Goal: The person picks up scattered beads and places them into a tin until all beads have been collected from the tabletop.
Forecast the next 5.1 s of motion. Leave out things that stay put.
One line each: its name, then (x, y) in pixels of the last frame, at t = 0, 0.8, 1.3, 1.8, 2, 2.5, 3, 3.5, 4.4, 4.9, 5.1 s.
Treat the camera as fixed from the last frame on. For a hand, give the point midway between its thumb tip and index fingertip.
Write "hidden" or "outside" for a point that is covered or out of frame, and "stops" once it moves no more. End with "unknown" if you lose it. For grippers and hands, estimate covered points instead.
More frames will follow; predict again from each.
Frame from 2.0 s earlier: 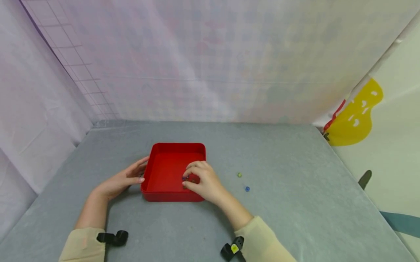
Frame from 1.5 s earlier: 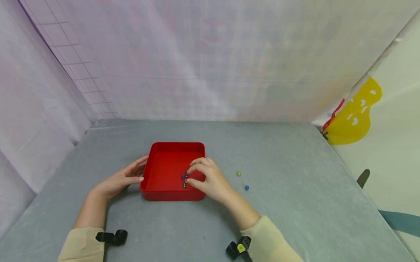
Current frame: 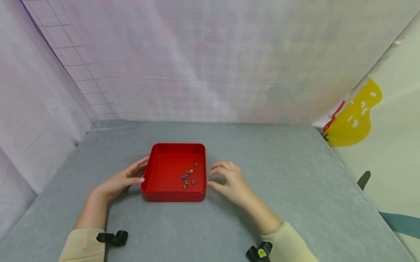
right hand: (215, 178) (234, 174) (239, 172) (244, 171) stops

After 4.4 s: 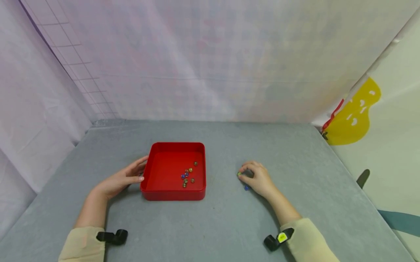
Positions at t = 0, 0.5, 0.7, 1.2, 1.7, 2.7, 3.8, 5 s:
green glass bead: (239, 173) (239, 173) (239, 173) (238, 172) (235, 172) (228, 172) (212, 168) (197, 173)
right hand: (245, 173) (244, 173) (244, 172) (243, 171) (240, 172) (233, 171) (218, 168) (203, 174)

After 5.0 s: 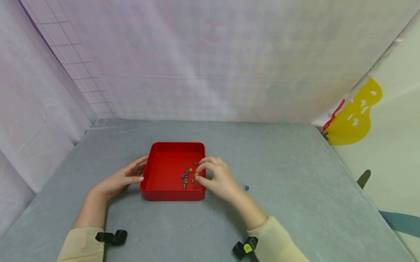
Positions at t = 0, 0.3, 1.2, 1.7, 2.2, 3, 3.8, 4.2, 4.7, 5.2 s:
green glass bead: (197, 174) (195, 175) (192, 178) (190, 184) stops
right hand: (203, 174) (201, 176) (199, 178) (199, 178) (202, 177) (211, 177) (223, 177) (228, 178) (234, 177) (237, 177)

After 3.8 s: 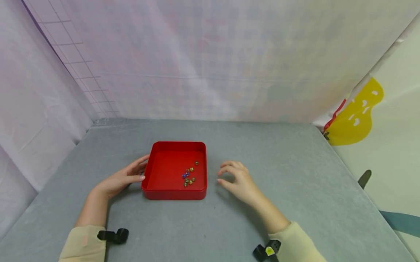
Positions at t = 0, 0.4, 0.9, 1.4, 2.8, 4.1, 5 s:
right hand: (224, 177) (229, 177) (234, 176) (238, 176) (251, 182) (251, 186) (247, 183)

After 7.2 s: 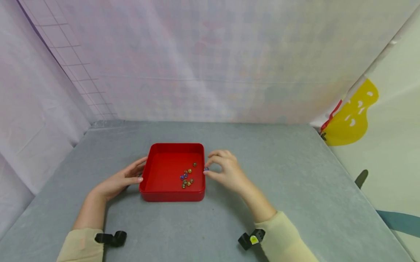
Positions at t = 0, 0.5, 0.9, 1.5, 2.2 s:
blue glass bead: (206, 169) (200, 169) (198, 170) (194, 171) (199, 186)
right hand: (211, 169) (205, 169) (203, 170) stops

